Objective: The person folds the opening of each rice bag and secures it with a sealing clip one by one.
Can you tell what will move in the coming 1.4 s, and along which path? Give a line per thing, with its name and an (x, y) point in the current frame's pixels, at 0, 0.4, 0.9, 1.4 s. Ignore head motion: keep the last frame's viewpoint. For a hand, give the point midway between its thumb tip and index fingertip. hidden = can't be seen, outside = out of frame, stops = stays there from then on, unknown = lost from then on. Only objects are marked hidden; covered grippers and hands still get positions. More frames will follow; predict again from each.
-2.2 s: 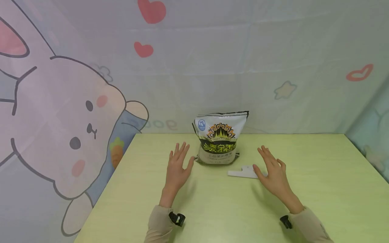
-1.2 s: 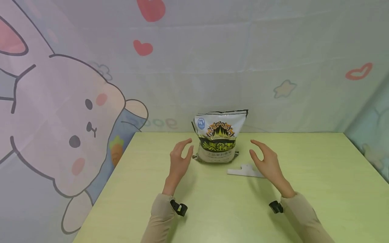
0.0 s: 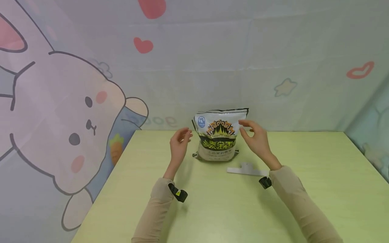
right hand: (236, 125) (232, 120) (226, 114) (218, 111)

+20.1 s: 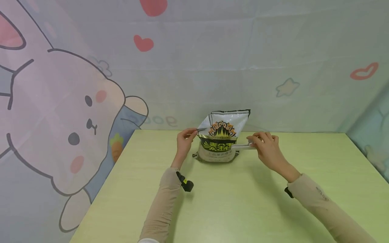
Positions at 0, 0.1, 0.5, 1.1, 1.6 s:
white sealing clip: (250, 146) (251, 143) (250, 134) (246, 122) (240, 113)
right hand: (244, 141) (245, 138) (244, 129) (240, 119) (235, 109)

